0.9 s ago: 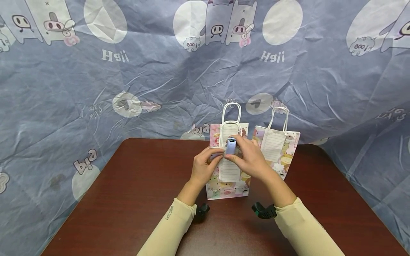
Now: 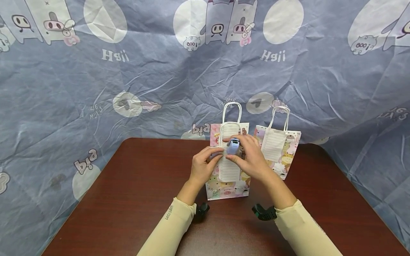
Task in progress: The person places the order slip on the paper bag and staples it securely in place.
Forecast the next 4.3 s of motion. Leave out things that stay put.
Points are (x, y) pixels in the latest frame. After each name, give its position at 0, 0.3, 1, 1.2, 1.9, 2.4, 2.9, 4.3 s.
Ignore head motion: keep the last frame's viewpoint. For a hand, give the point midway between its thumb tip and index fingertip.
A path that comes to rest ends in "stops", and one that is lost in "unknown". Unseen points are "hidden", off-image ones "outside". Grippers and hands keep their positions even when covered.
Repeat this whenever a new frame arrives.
cartoon paper bag with order slip: (228, 174) (226, 172) (216, 163) (211, 161) (197, 153) (189, 149) (183, 149) (184, 153)
small blue stapler: (233, 146) (236, 145) (249, 146) (254, 147) (269, 154) (274, 160) (279, 168) (283, 190)
left hand: (228, 153) (225, 150) (212, 143) (207, 140) (190, 134) (179, 132) (173, 132) (176, 138)
right hand: (231, 148) (233, 146) (247, 147) (252, 147) (270, 153) (275, 159) (281, 167) (286, 186)

